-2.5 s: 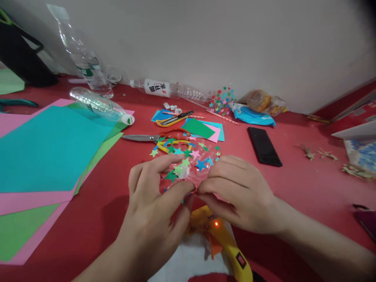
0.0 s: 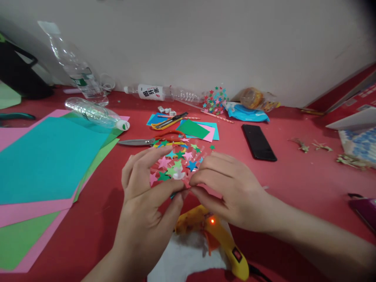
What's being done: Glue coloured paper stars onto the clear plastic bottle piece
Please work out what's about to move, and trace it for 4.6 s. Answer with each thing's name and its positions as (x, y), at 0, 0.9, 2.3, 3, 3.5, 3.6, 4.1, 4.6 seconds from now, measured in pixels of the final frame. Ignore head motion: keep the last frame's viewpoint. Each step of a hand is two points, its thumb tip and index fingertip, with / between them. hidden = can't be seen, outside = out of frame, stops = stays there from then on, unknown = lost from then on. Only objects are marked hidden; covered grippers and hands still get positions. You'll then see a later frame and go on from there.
left hand: (175, 186)/(188, 186) (177, 185)/(186, 186) (172, 192)/(180, 178) (171, 182)/(176, 180) (172, 183)/(178, 180) stops
right hand: (194, 186)/(193, 190) (194, 184)/(192, 188) (196, 188)/(192, 188) (194, 185)/(186, 185) (190, 184)/(186, 180) (189, 185)/(185, 180) (188, 185)/(184, 182) (191, 183)/(187, 186)

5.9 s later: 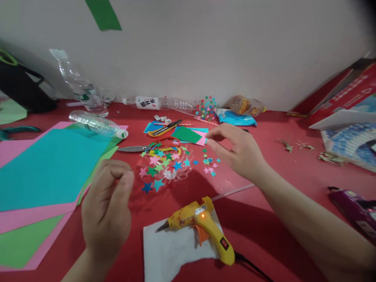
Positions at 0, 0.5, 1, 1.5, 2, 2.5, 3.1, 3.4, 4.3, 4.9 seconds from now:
yellow hot glue gun: (200, 217) (200, 217) (200, 217) (200, 217) (200, 217) (196, 214) (210, 190) (227, 191) (222, 197) (222, 196)
small pink paper star: (206, 170) (206, 170) (207, 171) (204, 209) (186, 224) (153, 194) (133, 180) (158, 191) (161, 193) (162, 191)
left hand: (127, 173)/(135, 189) (157, 194)/(153, 203) (162, 216)/(165, 223) (183, 221)/(193, 223) (186, 216)/(184, 221) (152, 194)/(153, 199) (137, 179)/(136, 179) (161, 192)/(161, 190) (163, 192)/(162, 195) (162, 192)/(162, 194)
right hand: (208, 143)/(206, 144) (212, 167)/(214, 168) (206, 171)/(209, 171) (208, 200)/(203, 201) (196, 224)/(188, 218) (202, 223)/(221, 225) (224, 214)/(215, 198) (214, 220)/(209, 212) (207, 214)/(206, 213) (207, 215)/(209, 217)

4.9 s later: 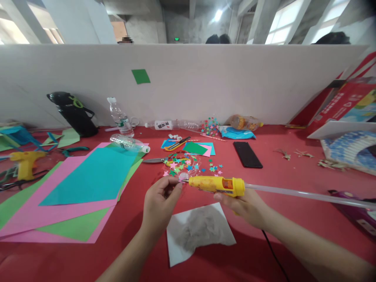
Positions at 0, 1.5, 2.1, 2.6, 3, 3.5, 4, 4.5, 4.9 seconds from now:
yellow hot glue gun: (222, 186) (211, 206) stops
small pink paper star: (183, 179) (189, 181) (188, 176) (194, 179) stops
left hand: (181, 184)/(181, 187) (189, 184)/(187, 189) (188, 178)/(189, 175) (188, 181)/(191, 176) (187, 181)/(191, 177) (187, 182)/(193, 177) stops
right hand: (212, 195)/(214, 201) (208, 187)/(205, 189) (202, 177)/(204, 182) (198, 180)/(200, 184) (197, 182)/(200, 186) (197, 179)/(198, 184) (196, 179)/(197, 180) stops

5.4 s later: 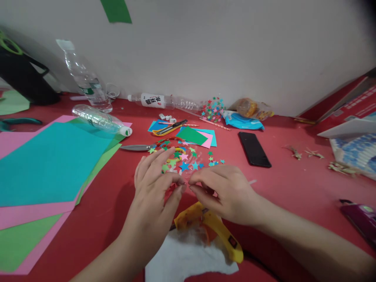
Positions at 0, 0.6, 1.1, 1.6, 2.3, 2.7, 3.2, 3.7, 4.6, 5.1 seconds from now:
clear plastic bottle piece decorated with stars: (177, 164) (178, 162) (177, 161) (177, 160) (176, 160) (176, 158) (175, 160) (175, 159) (171, 160) (171, 157)
left hand: (177, 183)/(183, 186) (179, 183)/(183, 186) (178, 183)/(182, 187) (179, 183)/(180, 185) (178, 182)/(182, 185) (177, 185)/(184, 180) (176, 183)/(183, 183) (174, 180)/(183, 172) (156, 162)/(151, 142) (170, 174)/(181, 162)
right hand: (193, 187)/(191, 189) (194, 186)/(192, 188) (194, 186)/(193, 189) (194, 184)/(193, 187) (194, 184)/(193, 187) (192, 185)/(189, 184) (188, 185)/(190, 187) (192, 180)/(189, 179) (198, 166)/(190, 153) (188, 176)/(181, 158)

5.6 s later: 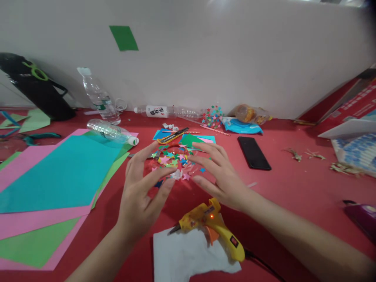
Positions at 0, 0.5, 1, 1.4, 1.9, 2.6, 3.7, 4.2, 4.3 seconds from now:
small pink paper star: (186, 176) (185, 176) (184, 177) (164, 172) (165, 174) hidden hidden hidden hidden
small red paper star: hidden hidden hidden hidden hidden hidden (194, 194) (195, 199) (187, 192)
left hand: (169, 177)/(178, 169) (172, 178)/(179, 169) (158, 163)/(156, 144) (160, 163)/(165, 152) (156, 162)/(157, 155) (173, 191)/(169, 208) (196, 199)/(194, 200) (195, 203)/(193, 208) (186, 195)/(184, 200)
right hand: (193, 178)/(186, 160) (193, 178)/(185, 158) (201, 167)/(191, 148) (202, 169)/(191, 152) (210, 159)/(203, 148) (221, 168)/(223, 171) (203, 202)/(198, 203) (201, 196)/(208, 203) (203, 206)/(217, 208)

